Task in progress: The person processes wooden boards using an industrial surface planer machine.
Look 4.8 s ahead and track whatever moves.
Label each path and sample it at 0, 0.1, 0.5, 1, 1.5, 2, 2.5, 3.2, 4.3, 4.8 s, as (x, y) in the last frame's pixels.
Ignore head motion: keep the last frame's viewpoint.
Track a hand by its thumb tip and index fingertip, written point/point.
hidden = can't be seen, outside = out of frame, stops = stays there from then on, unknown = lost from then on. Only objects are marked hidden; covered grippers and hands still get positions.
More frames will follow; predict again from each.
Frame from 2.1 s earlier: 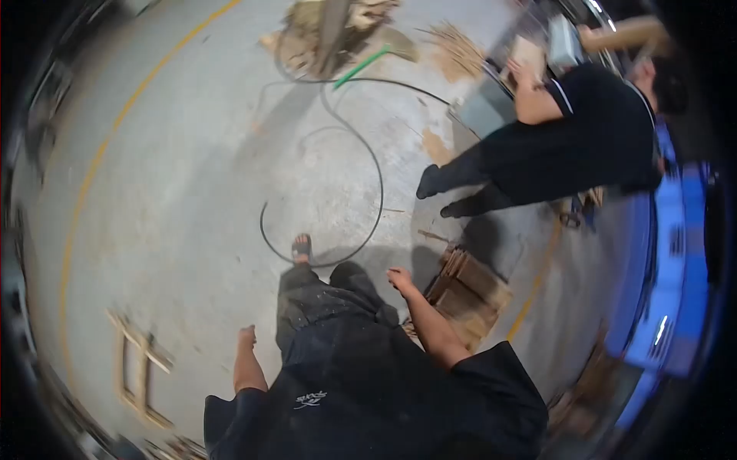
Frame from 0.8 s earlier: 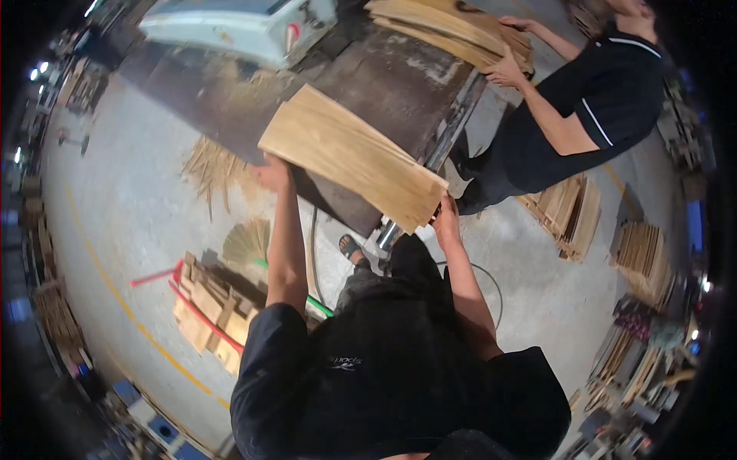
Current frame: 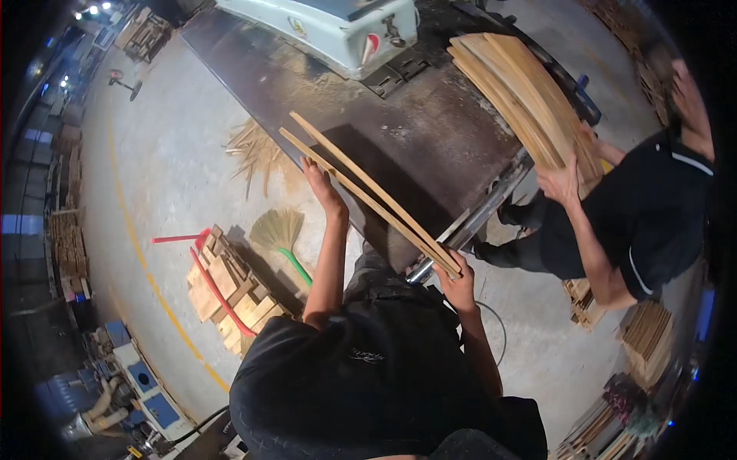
small bundle of thin wooden boards: (366, 193) (358, 189) (340, 177) (307, 219) (299, 273) (403, 250) (340, 232) (272, 124) (282, 114) (280, 114)
left hand: (305, 171)/(302, 158) (319, 153)/(295, 147) (304, 162)/(275, 161) (279, 197)/(293, 197) (242, 262)/(253, 249) (347, 228)/(357, 234) (295, 219)/(300, 208) (248, 118)/(256, 116) (293, 122)/(296, 134) (293, 126)/(290, 136)
right hand: (435, 267)/(447, 246) (427, 261)/(435, 242) (404, 230)/(405, 224) (356, 288)/(369, 270) (372, 320)/(378, 306) (501, 289)/(501, 281) (437, 279)/(439, 269) (342, 262)/(344, 262) (405, 295)/(409, 283) (406, 292)/(406, 285)

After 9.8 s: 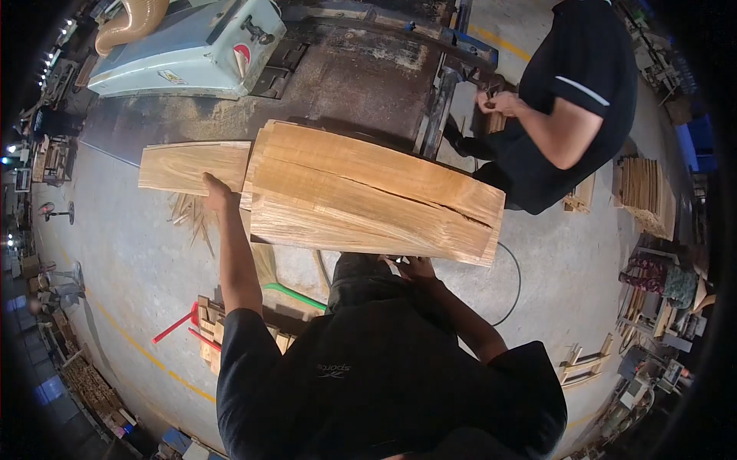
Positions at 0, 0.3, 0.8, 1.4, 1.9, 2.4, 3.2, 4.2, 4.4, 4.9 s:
small bundle of thin wooden boards: (192, 167) (192, 166) (193, 168) (190, 169) (190, 170) (186, 171) (186, 172) (181, 181) (181, 177) (186, 170)
left hand: (207, 169)/(212, 179) (206, 171)/(209, 178) (204, 174)/(205, 185) (204, 175)/(201, 190) (204, 176)/(200, 190) (201, 178)/(200, 192) (203, 180)/(201, 196) (201, 181)/(199, 201) (201, 179)/(200, 198) (204, 175)/(204, 189)
right hand: (397, 266)/(396, 259) (396, 266)/(397, 260) (401, 264)/(399, 257) (401, 265)/(394, 263) (401, 262)/(394, 260) (403, 260)/(397, 259) (461, 168)/(454, 161) (477, 112)/(478, 117) (482, 106)/(485, 111) (491, 122)/(498, 125)

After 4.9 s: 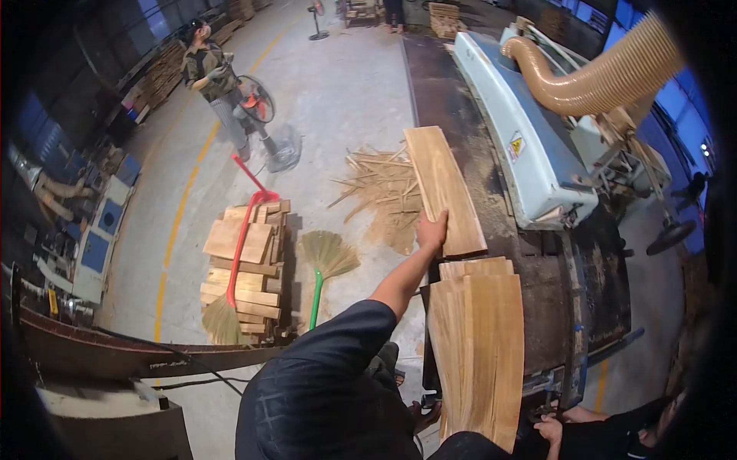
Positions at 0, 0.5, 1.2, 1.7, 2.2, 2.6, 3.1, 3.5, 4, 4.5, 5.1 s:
right hand: (546, 415)/(547, 420) (535, 413)/(531, 414) (537, 412)/(534, 418) (535, 415)/(534, 421) (517, 429)/(518, 432) (519, 423)/(517, 424) (517, 421)/(516, 425) (530, 417)/(526, 422) (529, 419)/(529, 416) stops

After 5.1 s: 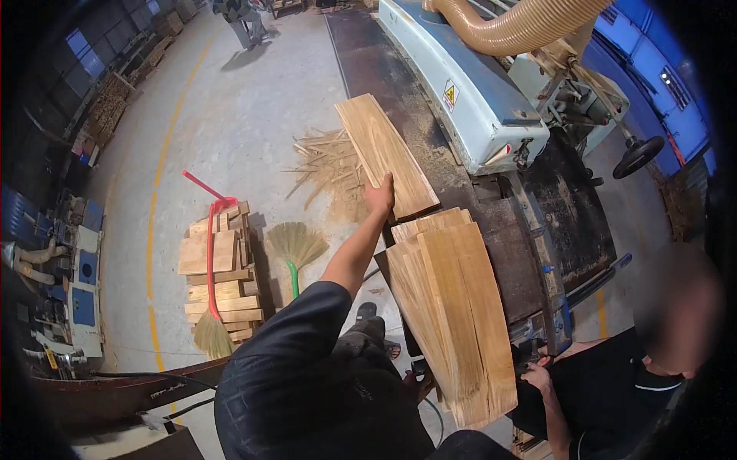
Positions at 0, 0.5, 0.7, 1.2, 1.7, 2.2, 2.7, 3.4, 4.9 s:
left hand: (390, 175)/(369, 175) (390, 174)/(367, 175) (390, 174)/(368, 175) (390, 175)/(369, 175) (390, 175)/(369, 175) (389, 175)/(371, 177) (396, 176)/(385, 178) stops
right hand: (532, 364)/(531, 361) (531, 363)/(528, 369) (530, 361)/(524, 373) (407, 374)/(416, 370) (550, 379)/(533, 387) (521, 396)/(470, 406) (404, 373)/(413, 366) (405, 373)/(413, 366) (401, 373)/(408, 369)

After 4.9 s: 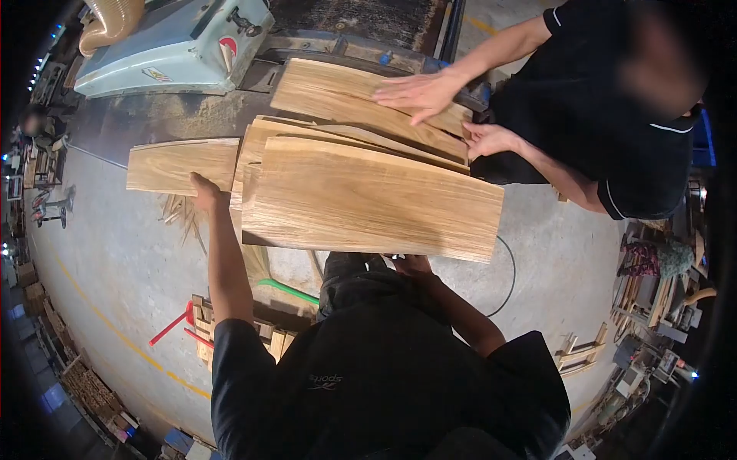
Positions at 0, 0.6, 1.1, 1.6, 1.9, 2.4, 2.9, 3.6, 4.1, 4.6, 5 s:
left hand: (195, 171)/(194, 178) (190, 173)/(190, 178) (190, 173)/(190, 183) (191, 174)/(190, 181) (193, 174)/(192, 182) (191, 174)/(185, 196) (190, 175)/(183, 188) (190, 175)/(186, 187) stops

